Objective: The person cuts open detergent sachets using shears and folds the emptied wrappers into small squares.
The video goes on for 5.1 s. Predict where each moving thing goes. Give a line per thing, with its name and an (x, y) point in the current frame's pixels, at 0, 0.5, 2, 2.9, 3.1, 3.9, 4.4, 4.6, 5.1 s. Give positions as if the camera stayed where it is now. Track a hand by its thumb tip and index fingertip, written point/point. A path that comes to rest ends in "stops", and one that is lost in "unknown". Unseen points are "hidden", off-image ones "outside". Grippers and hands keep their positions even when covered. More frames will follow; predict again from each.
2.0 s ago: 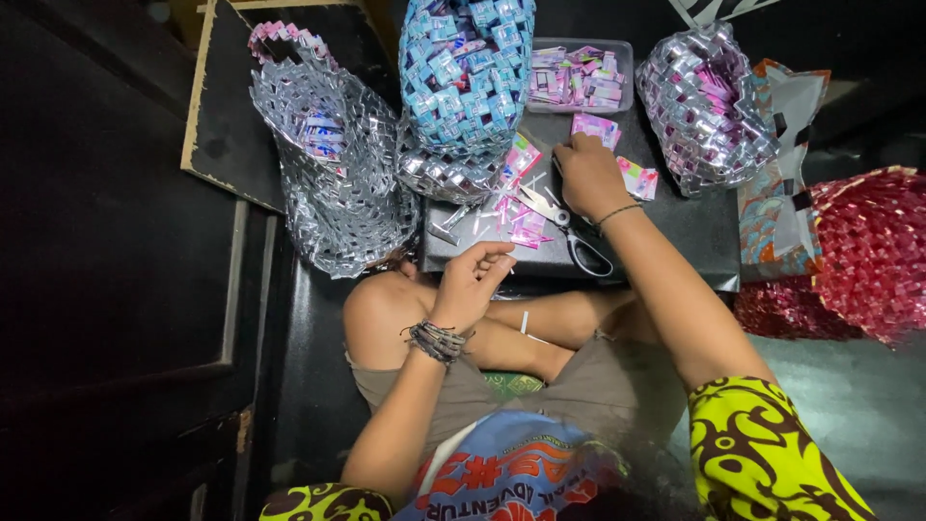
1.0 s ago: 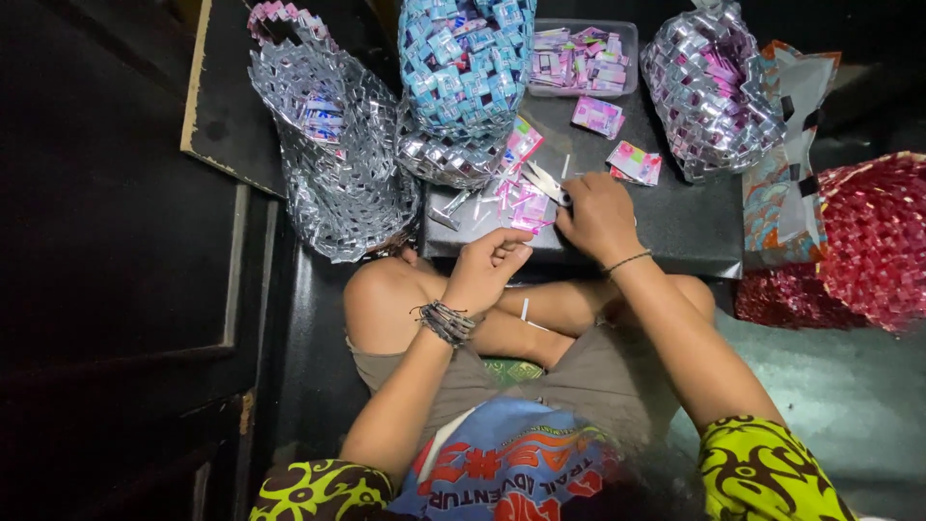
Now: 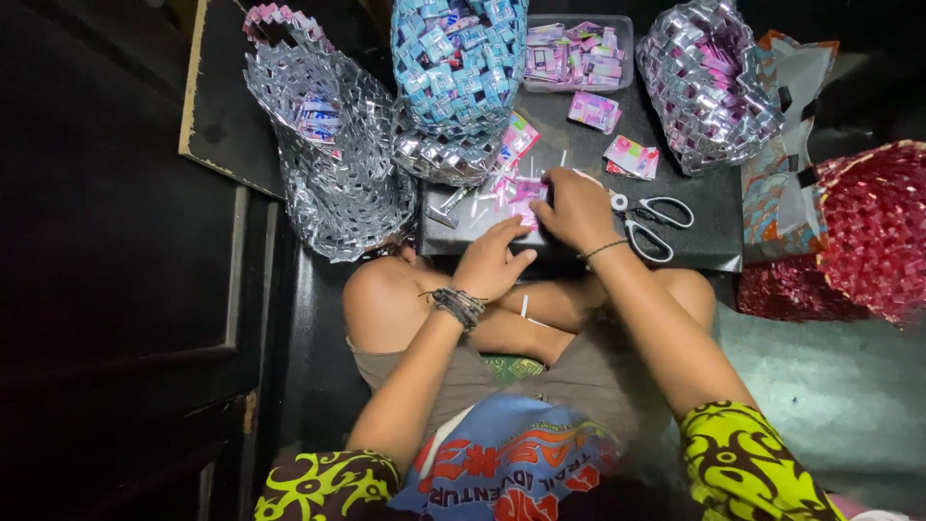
small pink wrapper: (528, 201) (543, 179) (508, 222) (521, 226) (530, 217) (520, 231) (517, 224) (514, 231) (508, 231)
left hand: (532, 257)/(526, 234) (528, 248)/(527, 225) (517, 212)/(499, 234) (489, 216)/(506, 191) (509, 223)/(517, 197) (501, 225)/(505, 192) (530, 239)/(529, 205) (523, 228)/(533, 223) (532, 219)/(524, 258)
right hand: (539, 206)/(548, 182) (565, 187)/(564, 178) (517, 232)/(517, 225) (568, 216)/(514, 222) (586, 204)/(516, 209) (560, 200)/(517, 191) (556, 222)/(507, 216) (527, 261)/(505, 242) (522, 248)/(504, 260)

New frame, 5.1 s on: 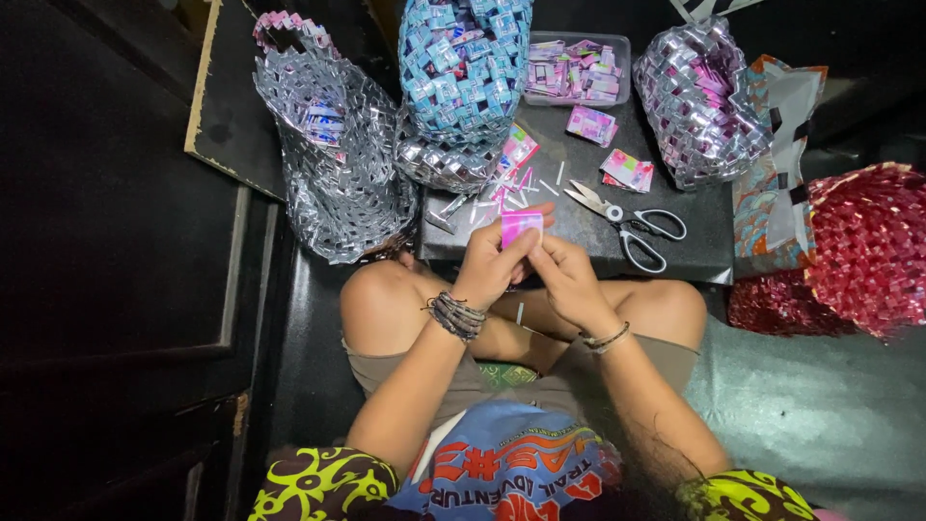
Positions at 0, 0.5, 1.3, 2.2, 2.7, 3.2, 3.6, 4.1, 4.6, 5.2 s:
black and white scissors: (621, 217) (617, 213) (622, 212) (589, 268) (587, 263) (587, 265) (587, 266) (589, 269) (595, 262) (593, 215)
small pink wrapper: (521, 229) (511, 229) (519, 235) (517, 245) (520, 250) (522, 248) (523, 249) (524, 249) (518, 248) (504, 233)
left hand: (541, 218)/(532, 257) (526, 231)/(539, 224) (528, 231)/(540, 261) (525, 247)/(527, 282) (529, 250)/(529, 283) (529, 250)/(529, 282) (531, 252)/(529, 284) (530, 256)/(528, 287) (525, 249)/(528, 278) (511, 236)/(531, 224)
right hand: (527, 248)/(509, 260) (619, 239)/(622, 217) (634, 253)/(644, 213) (601, 313)/(584, 265) (598, 309)/(583, 264) (596, 308)/(582, 268) (595, 306)/(583, 269) (600, 308)/(587, 272) (601, 300)/(594, 260) (601, 246)/(600, 221)

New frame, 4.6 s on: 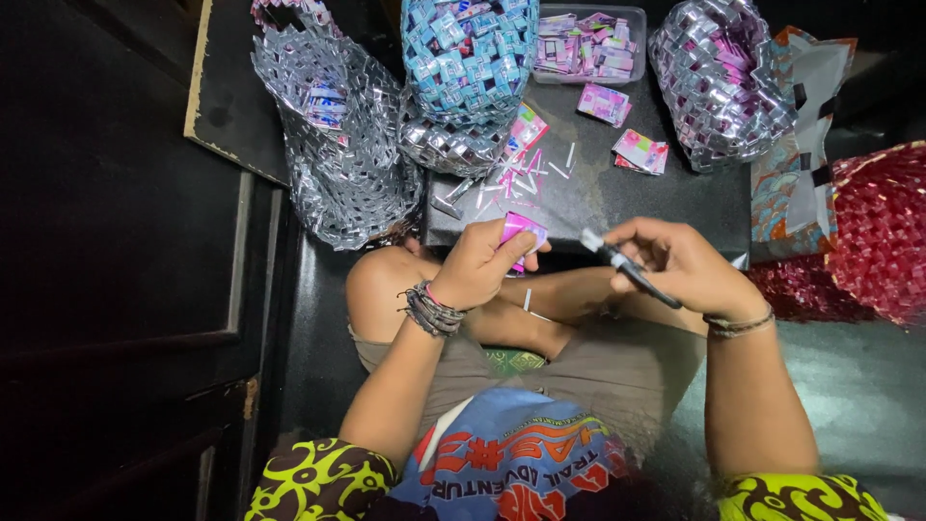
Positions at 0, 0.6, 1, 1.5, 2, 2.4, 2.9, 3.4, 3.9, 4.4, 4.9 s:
black and white scissors: (605, 250) (603, 201) (601, 200) (601, 200) (594, 202) (600, 200) (591, 247) (575, 257) (576, 257) (576, 256) (598, 204)
small pink wrapper: (522, 236) (508, 221) (514, 234) (501, 220) (496, 215) (496, 214) (505, 223) (512, 238) (515, 240) (515, 239) (502, 230)
left hand: (530, 237)/(534, 268) (515, 224)/(537, 211) (527, 252)/(547, 217) (514, 222)/(536, 215) (511, 209)/(525, 242) (510, 209)/(523, 245) (517, 223)/(521, 264) (530, 244)/(525, 283) (530, 242)/(525, 281) (527, 240)/(528, 276) (513, 224)/(531, 239)
right hand: (610, 290)/(604, 248) (611, 233)/(611, 207) (587, 218)/(526, 231) (562, 240)/(519, 247) (618, 235)/(618, 207) (620, 236)/(618, 196) (595, 288)/(584, 238) (583, 302)/(566, 251) (586, 297)/(571, 257) (587, 296)/(576, 258) (614, 238)/(621, 208)

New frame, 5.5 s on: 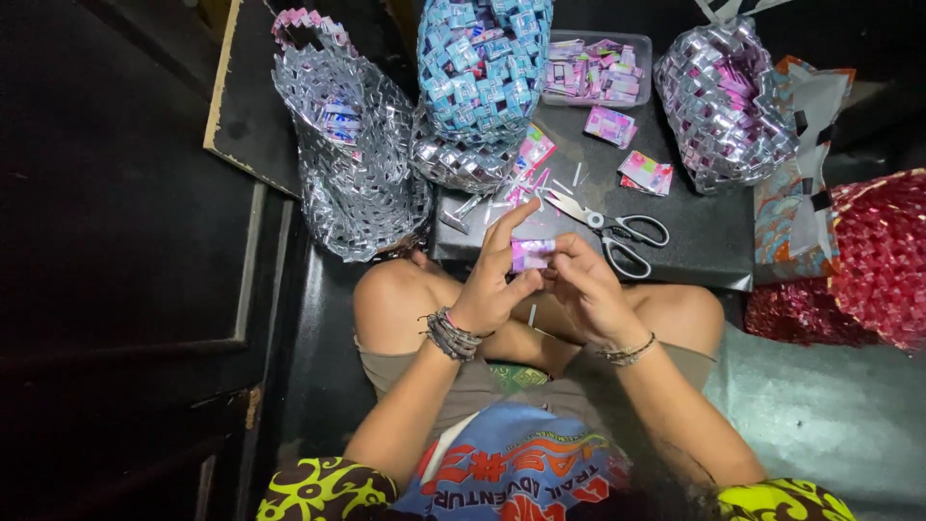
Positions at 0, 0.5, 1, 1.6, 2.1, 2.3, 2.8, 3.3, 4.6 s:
small pink wrapper: (532, 255) (533, 257) (547, 253) (577, 229) (627, 111) (623, 108) (619, 112) (619, 121) (619, 121)
red-edged Klin detergent sachet: (532, 149) (532, 149) (532, 149) (532, 149) (532, 149) (532, 149) (532, 149) (532, 149) (557, 139)
left hand: (543, 273)/(554, 266) (528, 244)/(553, 241) (561, 263)/(572, 248) (557, 223)/(556, 233) (548, 197)/(555, 189) (552, 203)/(559, 193) (547, 219)/(556, 207) (515, 227)/(519, 218) (495, 216)/(503, 212)
right hand: (561, 258)/(550, 249) (589, 263)/(532, 266) (562, 260)/(569, 253) (609, 220)/(601, 200) (637, 126)/(637, 107) (628, 126)/(629, 110) (620, 128)/(626, 127) (577, 154)/(581, 146) (581, 157)/(579, 153)

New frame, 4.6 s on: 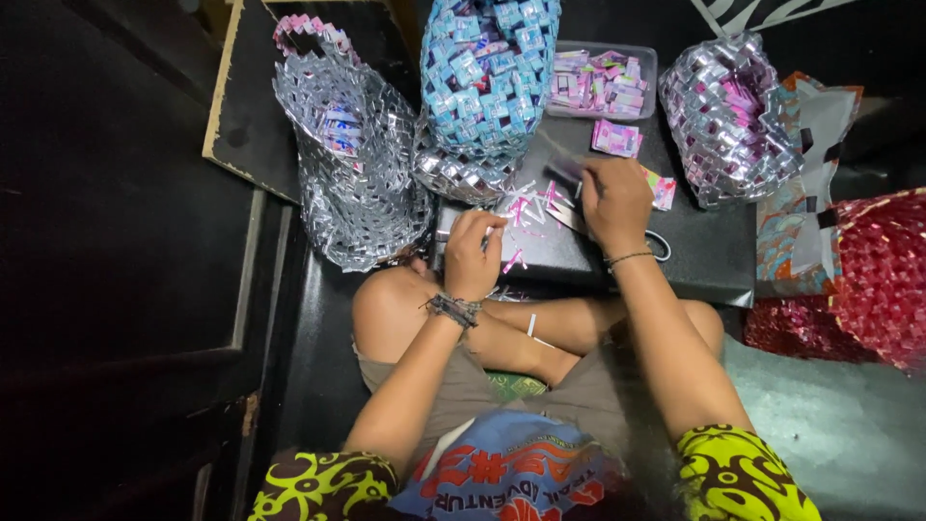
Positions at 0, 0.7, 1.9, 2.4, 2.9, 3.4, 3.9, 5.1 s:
red-edged Klin detergent sachet: (561, 155) (571, 198) (594, 201) (565, 227) (567, 240) stops
left hand: (499, 229)/(507, 226) (526, 215)/(533, 199) (537, 213)/(523, 223) (550, 227)/(544, 226) (550, 231)/(548, 224) (534, 213)/(556, 211) (559, 226)/(562, 224) (558, 232)/(563, 224)
right hand: (585, 173)/(582, 168) (599, 206)/(604, 185) (623, 211)/(629, 188) (584, 227)/(588, 196) (583, 232)/(581, 229) (600, 246)/(579, 240) (597, 220)/(578, 210) (575, 231)/(579, 217)

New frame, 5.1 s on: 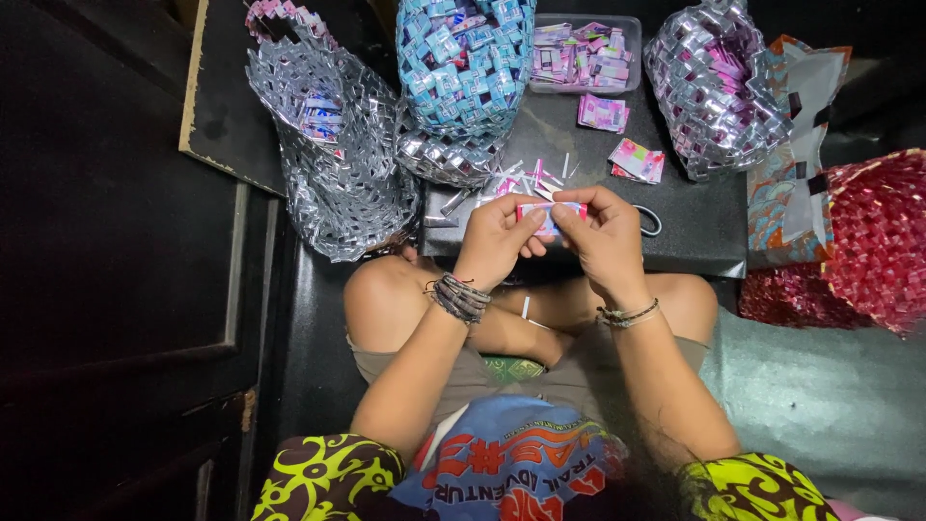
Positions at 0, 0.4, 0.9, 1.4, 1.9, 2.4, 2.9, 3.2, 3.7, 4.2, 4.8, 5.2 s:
left hand: (538, 212)/(544, 204) (539, 212)/(543, 206) (535, 196)/(546, 202) (520, 194)/(529, 203) (535, 211)/(536, 213) (526, 209)/(525, 220) (527, 215)/(531, 199) (533, 215)/(533, 215) (543, 217)/(545, 212) (550, 221)/(547, 238) (548, 225)/(548, 242) (530, 215)/(535, 236)
right hand: (555, 210)/(560, 196) (562, 199)/(561, 200) (566, 191)/(569, 195) (556, 205)/(560, 196) (569, 196)/(563, 229) (596, 191)/(566, 221) (557, 222)/(554, 218) (581, 210)/(566, 206) (567, 216)/(566, 220) (571, 211)/(573, 235) (580, 206)/(580, 243) (575, 213)/(594, 186)

